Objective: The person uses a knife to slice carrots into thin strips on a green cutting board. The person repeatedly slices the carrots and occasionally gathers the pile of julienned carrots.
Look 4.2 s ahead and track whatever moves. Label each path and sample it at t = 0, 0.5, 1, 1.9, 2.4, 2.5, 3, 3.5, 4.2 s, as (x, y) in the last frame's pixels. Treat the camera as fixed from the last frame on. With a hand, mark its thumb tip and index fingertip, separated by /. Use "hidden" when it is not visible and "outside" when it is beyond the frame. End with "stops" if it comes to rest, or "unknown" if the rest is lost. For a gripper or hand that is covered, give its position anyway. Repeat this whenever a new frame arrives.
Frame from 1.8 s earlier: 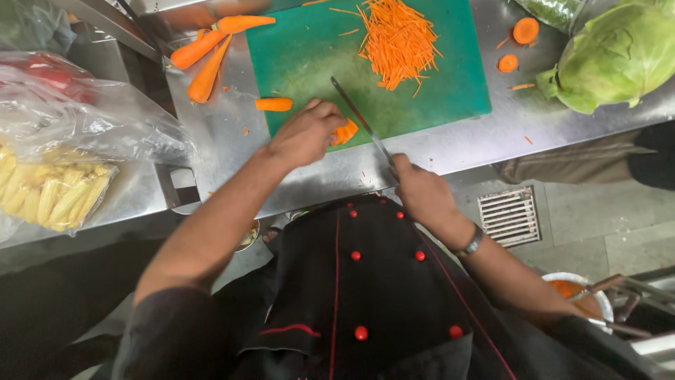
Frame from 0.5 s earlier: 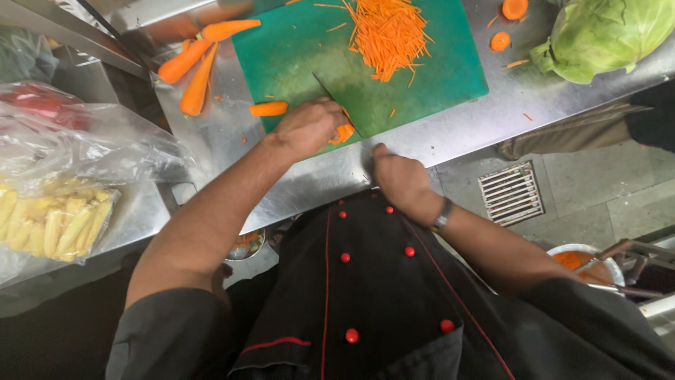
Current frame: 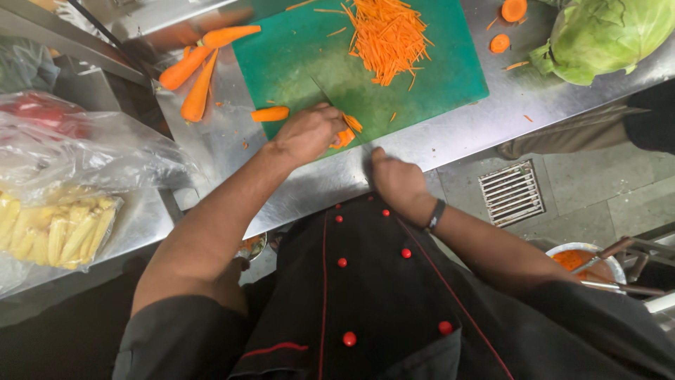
long kitchen knife: (349, 125) (353, 127) (353, 125) (341, 112) (340, 113) (344, 111) (340, 111) (337, 114) (387, 69)
stack of carrot slices: (343, 133) (347, 130) (348, 128) (349, 122) (350, 123) (351, 122) (350, 124) stops
right hand: (391, 170)/(391, 164) (386, 166)/(387, 159) (385, 170)/(387, 159) (381, 163)/(382, 152) (374, 167)/(377, 150) (378, 182)/(379, 155) (377, 173)/(376, 154) (376, 173)/(374, 152) (412, 147)/(413, 108)

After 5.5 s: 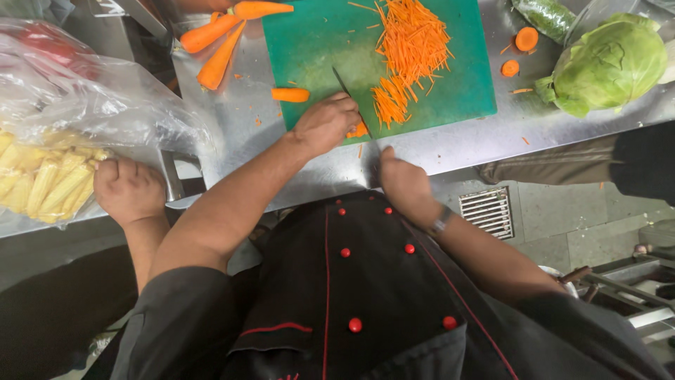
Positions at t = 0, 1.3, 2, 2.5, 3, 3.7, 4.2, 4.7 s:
long kitchen knife: (361, 116) (355, 115) (350, 103) (351, 101) (356, 114) (348, 105) (350, 111) (351, 111)
stack of carrot slices: (358, 128) (350, 120) (358, 112) stops
right hand: (394, 166)/(397, 159) (377, 167)/(381, 155) (375, 161)/(379, 152) (375, 160)/(379, 146) (384, 184)/(387, 150) (376, 159)/(382, 152) (372, 161)/(379, 154) (369, 162)/(375, 150)

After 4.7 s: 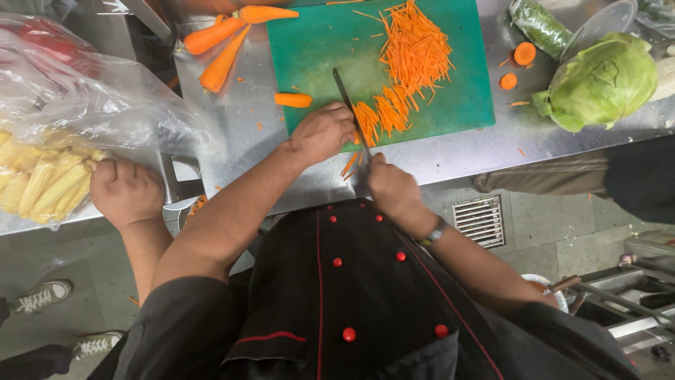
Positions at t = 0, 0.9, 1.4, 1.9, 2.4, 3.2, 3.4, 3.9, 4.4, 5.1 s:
long kitchen knife: (356, 120) (353, 115) (350, 116) (352, 114) (394, 84) (406, 84) (387, 84) (417, 102) (385, 125) (412, 109)
stack of carrot slices: (367, 122) (368, 119) (366, 117) (367, 116) (376, 120) (399, 85) hidden hidden hidden hidden
short peeled carrot piece: (293, 99) (293, 99) (293, 99) (293, 99) (293, 99) (293, 99) (293, 99) (293, 99) (281, 102) (351, 132)
pile of julienned carrots: (417, 47) (417, 47) (417, 47) (417, 47) (417, 47) (414, 64) (416, 78) (437, 65) stops
left hand: (351, 137)/(351, 134) (348, 134)/(351, 129) (348, 133)/(349, 129) (347, 131)/(349, 128) (348, 181)/(345, 175) (373, 182)/(370, 169) (360, 210)/(365, 196) (347, 187)/(346, 182) (268, 115)/(277, 90) (341, 110)/(341, 121)
right hand: (372, 172)/(378, 160) (373, 176)/(379, 167) (375, 173)/(380, 164) (378, 184)/(380, 161) (410, 166)/(417, 132) (429, 158)/(426, 134) (419, 167)/(423, 135) (426, 182)/(424, 177) (411, 192)/(405, 181) (439, 183)/(432, 170)

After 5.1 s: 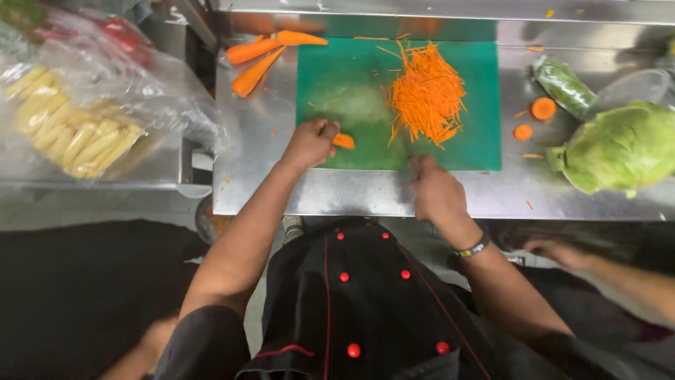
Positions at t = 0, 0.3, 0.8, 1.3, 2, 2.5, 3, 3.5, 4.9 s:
long kitchen knife: (401, 127) (387, 147) (375, 149) (371, 151) (375, 157) (361, 136) (376, 133) (364, 146) (368, 138)
short peeled carrot piece: (339, 139) (349, 127) (361, 137) (361, 141) (359, 144) (360, 143) (363, 144) (364, 146) (358, 141)
left hand: (334, 120)/(334, 130) (347, 124)/(350, 125) (358, 134)/(359, 127) (357, 137)/(357, 133) (354, 138)/(357, 135) (353, 138)/(356, 136) (352, 140)/(354, 138) stops
right hand: (420, 200)/(415, 186) (412, 222)/(410, 194) (393, 215)/(393, 191) (389, 221)/(387, 202) (396, 219)/(400, 199) (379, 199)/(383, 181) (388, 202)/(381, 196) (382, 198)/(388, 187) (379, 199)/(374, 193)

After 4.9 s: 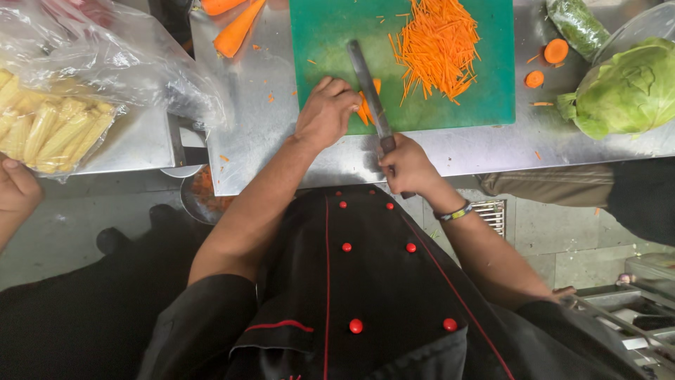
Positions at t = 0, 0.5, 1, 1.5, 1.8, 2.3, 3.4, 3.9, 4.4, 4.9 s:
long kitchen knife: (374, 101) (370, 107) (361, 103) (364, 108) (360, 107) (387, 93) (393, 89) (396, 111) (386, 113) (388, 113)
left hand: (353, 106)/(358, 103) (351, 106)/(356, 103) (351, 107)/(356, 104) (350, 108)/(354, 106) (351, 107)/(355, 105) (314, 92)/(313, 80) (167, 221)/(142, 224) (307, 138)/(292, 124) (370, 104)/(365, 88) (373, 112)/(376, 91)
right hand: (388, 170)/(382, 164) (400, 190)/(397, 175) (380, 172)/(386, 151) (391, 192)/(391, 164) (387, 169)/(393, 155) (385, 169)/(381, 153) (392, 159)/(391, 142) (405, 181)/(398, 173) (408, 175)/(407, 169) (403, 174)/(407, 154)

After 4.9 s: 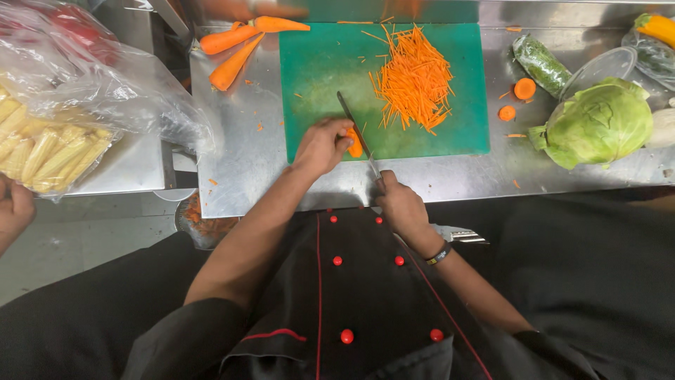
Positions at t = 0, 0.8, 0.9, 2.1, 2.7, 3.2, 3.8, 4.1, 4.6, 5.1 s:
long kitchen knife: (363, 142) (364, 140) (362, 139) (355, 141) (344, 140) stops
short peeled carrot piece: (353, 141) (353, 137) (351, 136) (342, 139) (337, 141) (336, 146) (335, 146) (335, 146) (340, 144) (342, 143)
left hand: (349, 141)/(351, 123) (343, 140)/(339, 122) (346, 139)/(342, 127) (338, 155)/(337, 116) (328, 142)/(335, 124) (329, 146)/(335, 142) (328, 142)/(336, 142) (327, 143)/(335, 142) stops
right hand: (379, 198)/(382, 179) (376, 197)/(382, 177) (374, 197)/(380, 178) (368, 202)/(373, 176) (366, 199)/(366, 171) (361, 190)/(364, 170) (356, 189)/(361, 175) (356, 180)/(361, 172) (356, 182)/(360, 175) (353, 187)/(360, 176)

